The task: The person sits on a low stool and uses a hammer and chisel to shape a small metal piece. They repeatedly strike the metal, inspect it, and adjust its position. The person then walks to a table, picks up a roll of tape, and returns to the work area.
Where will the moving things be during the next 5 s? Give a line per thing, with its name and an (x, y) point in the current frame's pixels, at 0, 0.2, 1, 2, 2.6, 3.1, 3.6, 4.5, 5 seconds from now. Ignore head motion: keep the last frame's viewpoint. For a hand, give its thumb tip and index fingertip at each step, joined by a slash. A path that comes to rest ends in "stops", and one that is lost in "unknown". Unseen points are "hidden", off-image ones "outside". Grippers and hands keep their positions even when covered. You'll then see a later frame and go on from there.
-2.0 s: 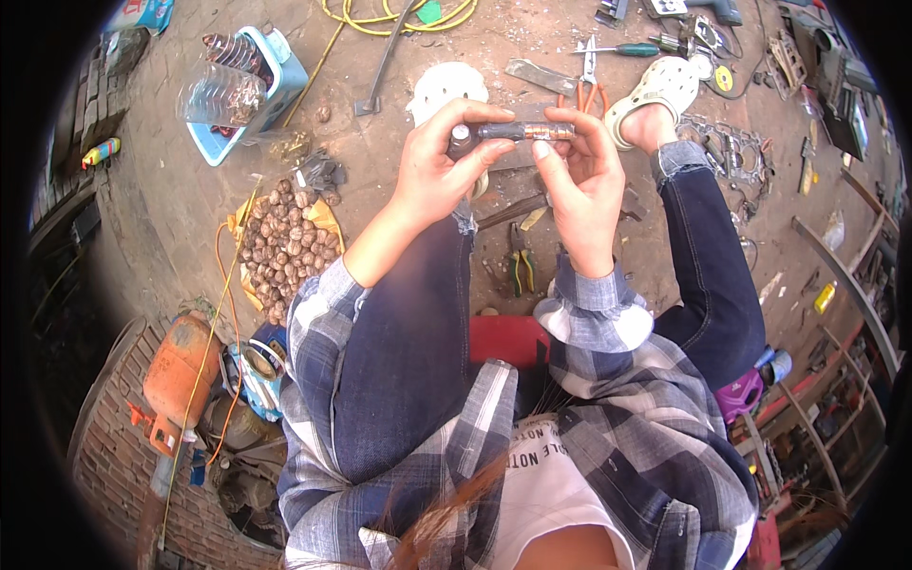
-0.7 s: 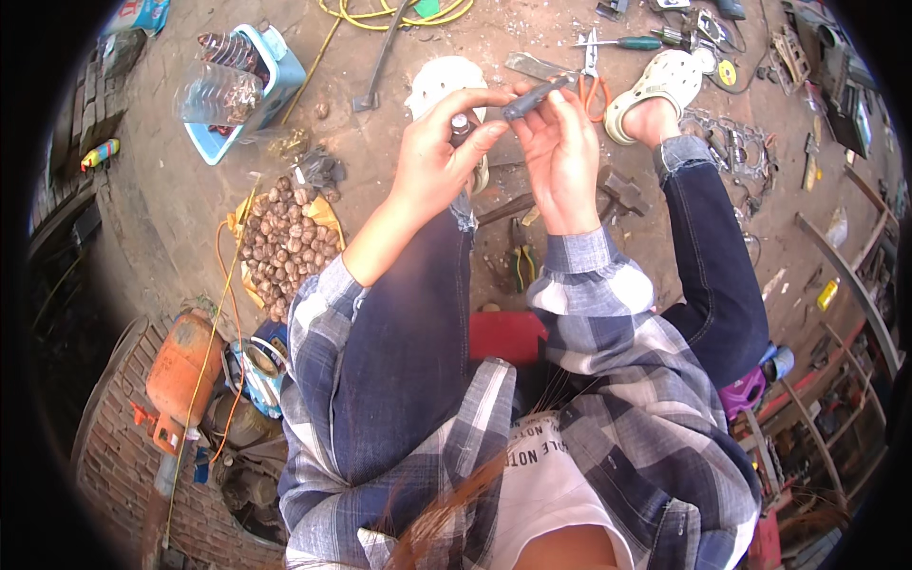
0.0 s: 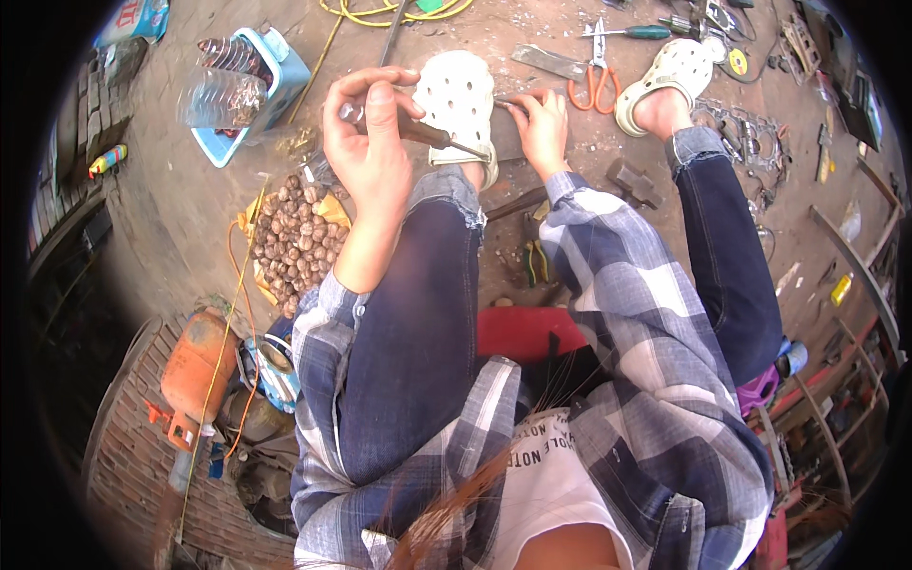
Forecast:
dark-handled flathead screwdriver: (416, 130) (420, 133) (224, 310) (276, 307) (314, 326) (315, 319) (264, 298) (268, 262) (308, 283)
heavy hammer with dark brown handle: (527, 198) (527, 198) (551, 293) (523, 208) (533, 198) (539, 231) outside (660, 109) (616, 126)
left hand: (379, 84)/(391, 76) (390, 83)/(399, 77) (144, 345)/(146, 329) (216, 358)/(219, 342) (226, 386)/(230, 363) (247, 353)/(244, 328) (218, 320)/(210, 305) (211, 300)/(215, 274) (229, 329)/(234, 301)
right hand: (514, 109)/(519, 100) (520, 119)/(528, 101) (519, 210)/(525, 203) (515, 201)/(523, 210) (535, 177)/(546, 186) (519, 211)/(515, 219) (557, 340)/(566, 339) (652, 121)/(663, 134) (502, 108)/(501, 95)

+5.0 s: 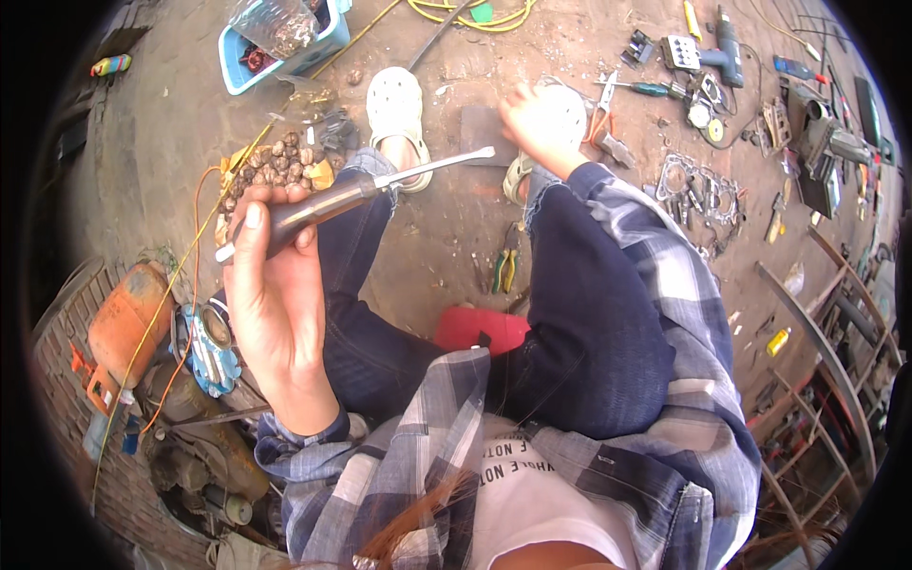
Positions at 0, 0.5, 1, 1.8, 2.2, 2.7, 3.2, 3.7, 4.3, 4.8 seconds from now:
dark-handled flathead screwdriver: (356, 191) (341, 204) (435, 173) (469, 187) (458, 191) (468, 183) (501, 172) (514, 176) (515, 146) (484, 148)
heavy hammer with dark brown handle: (613, 150) (613, 150) (613, 150) (613, 150) (613, 150) (613, 150) (613, 150) (613, 150) (624, 166) (622, 166)
left hand: (242, 217)/(259, 189) (230, 237)/(245, 210) (433, 181)/(425, 168) (488, 180)/(482, 168) (475, 181)/(468, 170) (486, 176)/(477, 159) (507, 174)/(511, 156) (509, 178)/(524, 163) (523, 148)/(522, 134) (499, 156)/(502, 140)
right hand: (513, 123)/(515, 111) (504, 124)/(505, 120) (606, 184)/(624, 188) (526, 124)/(536, 112) (507, 117)/(506, 113) (560, 105)/(566, 98) (553, 155)/(565, 160) (543, 136)/(554, 149) (599, 204)/(590, 221) (609, 175)/(593, 194)

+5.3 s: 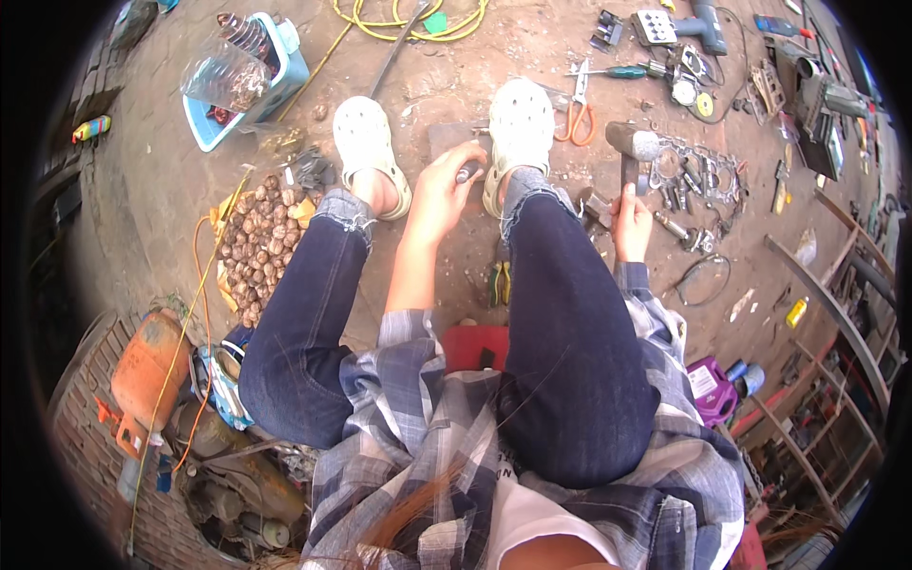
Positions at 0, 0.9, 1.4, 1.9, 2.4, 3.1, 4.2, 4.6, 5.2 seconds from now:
dark-handled flathead screwdriver: (467, 170) (485, 172) (441, 110) (467, 100) (490, 103) (459, 95) (461, 132) (462, 139) (428, 151)
heavy hammer with dark brown handle: (631, 155) (562, 191) (582, 176) (579, 169) (482, 113) (556, 97) (596, 113) (593, 114) (584, 120)
left hand: (477, 173)/(480, 158) (492, 173)/(485, 156) (455, 118)/(447, 97) (476, 110)/(474, 94) (501, 121)/(503, 100) (475, 105)/(476, 86) (474, 130)/(466, 139) (475, 135)/(467, 136) (439, 143)/(428, 143)
right hand: (627, 185)/(613, 213) (601, 219)/(614, 229) (610, 211)/(613, 233) (608, 206)/(610, 230) (568, 139)/(581, 183) (610, 141)/(588, 191) (628, 159)/(600, 194) stops

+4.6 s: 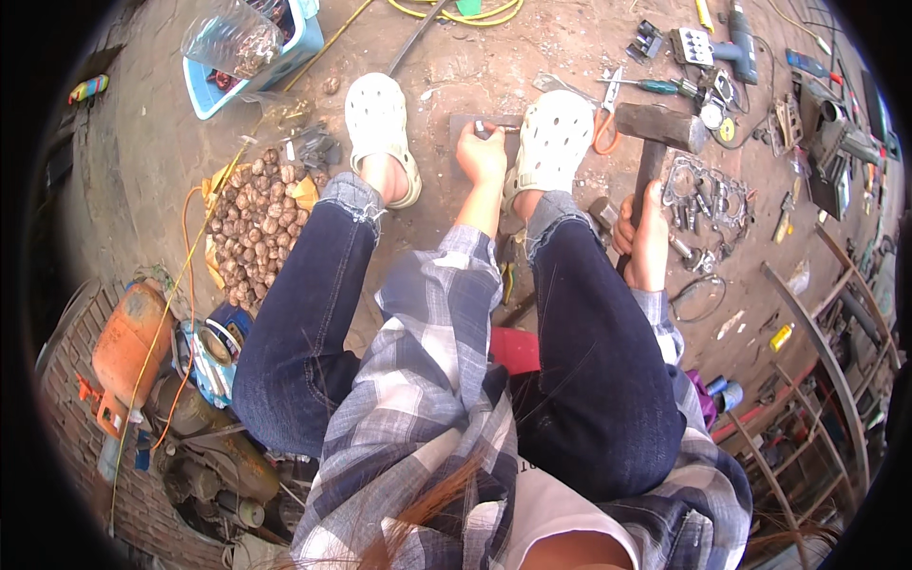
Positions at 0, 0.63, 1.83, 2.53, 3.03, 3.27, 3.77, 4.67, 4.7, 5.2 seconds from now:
dark-handled flathead screwdriver: (483, 130) (447, 139) (536, 191) (527, 153) (522, 161) (540, 172) (468, 82) (520, 69) (519, 71) (515, 87)
heavy hammer with dark brown handle: (656, 147) (652, 147) (657, 151) (692, 178) (624, 190) (646, 200) (638, 190) (644, 144) (641, 138) (570, 91)
left hand: (497, 128)/(488, 128) (460, 132)/(448, 130) (522, 193)/(537, 168) (524, 166)/(530, 140) (512, 175)/(521, 145) (529, 176)/(534, 149) (487, 93)/(477, 75) (529, 84)/(525, 53) (529, 86)/(526, 56) (532, 106)/(529, 77)
right hand: (658, 185)/(625, 215) (654, 183)/(621, 216) (659, 185)/(628, 216) (698, 240)/(662, 260) (631, 237)/(632, 253) (648, 245)/(651, 272) (644, 235)/(640, 267) (656, 192)/(642, 236) (658, 187)/(642, 232) (616, 139)/(611, 187)

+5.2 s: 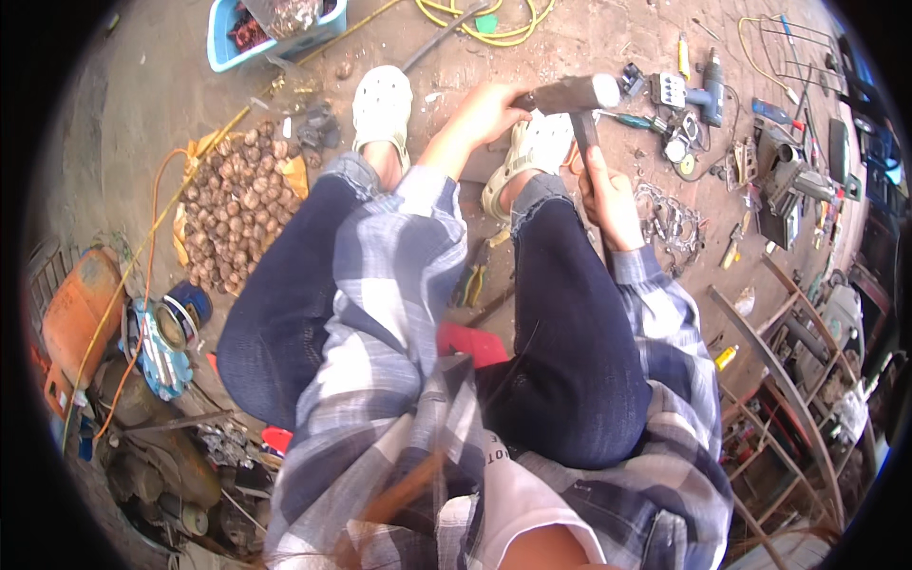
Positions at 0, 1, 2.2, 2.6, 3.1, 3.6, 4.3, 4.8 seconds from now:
dark-handled flathead screwdriver: (523, 103) (495, 143) (490, 137) (469, 121) (479, 145) (514, 201) (518, 202) (510, 205)
heavy hammer with dark brown handle: (580, 113) (629, 189) (622, 183) (625, 182) (624, 183) (625, 186) (625, 185) (612, 182)
left hand: (535, 121)/(536, 96) (498, 149)/(493, 135) (495, 144)/(489, 127) (484, 122)/(465, 110) (493, 149)/(490, 134) (516, 188)/(520, 177) (507, 198)/(524, 179) (507, 198)/(523, 180)
right hand: (612, 156)/(601, 196) (630, 217)/(604, 243) (624, 212)/(598, 238) stops

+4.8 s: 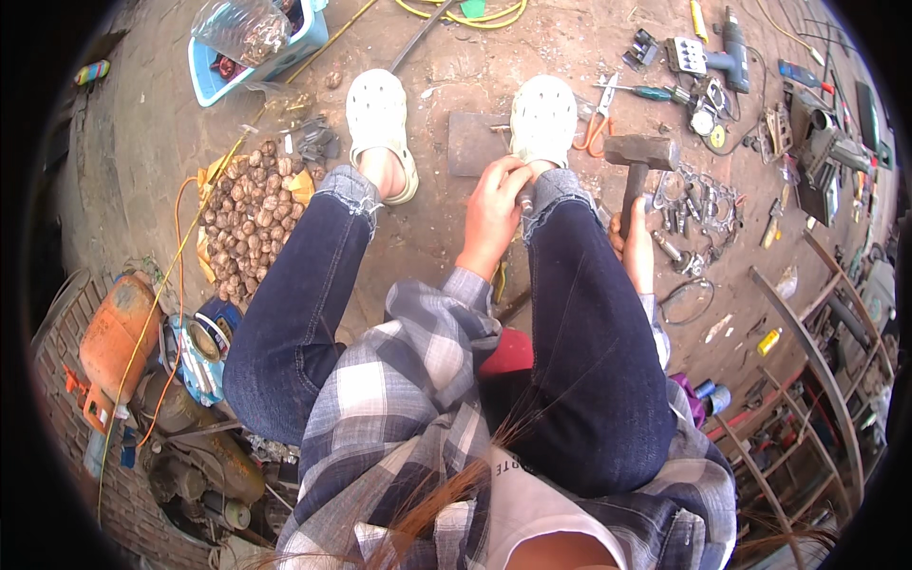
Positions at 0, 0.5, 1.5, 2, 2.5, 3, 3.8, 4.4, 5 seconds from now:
dark-handled flathead screwdriver: (526, 198) (541, 199) (545, 192) (536, 141) (465, 148) (473, 113) (504, 84) (513, 84) (525, 82)
heavy hammer with dark brown handle: (638, 165) (651, 170) (654, 171) (669, 236) (627, 197) (632, 199) (634, 186) (639, 160) (648, 150)
left hand: (523, 190)/(537, 170) (527, 194)/(546, 171) (529, 189)/(548, 166) (532, 151)/(539, 130) (481, 140)/(475, 130) (491, 119)/(482, 103) (514, 98)/(507, 82) (518, 101)/(512, 75) (530, 99)/(524, 72)
right hand: (649, 201)/(621, 230) (653, 201)/(624, 231) (658, 206)/(628, 234) (676, 244)/(654, 222) (631, 230)/(628, 254) (635, 236)/(626, 265) (634, 225)/(626, 255) (639, 202)/(626, 235) (649, 192)/(630, 229)

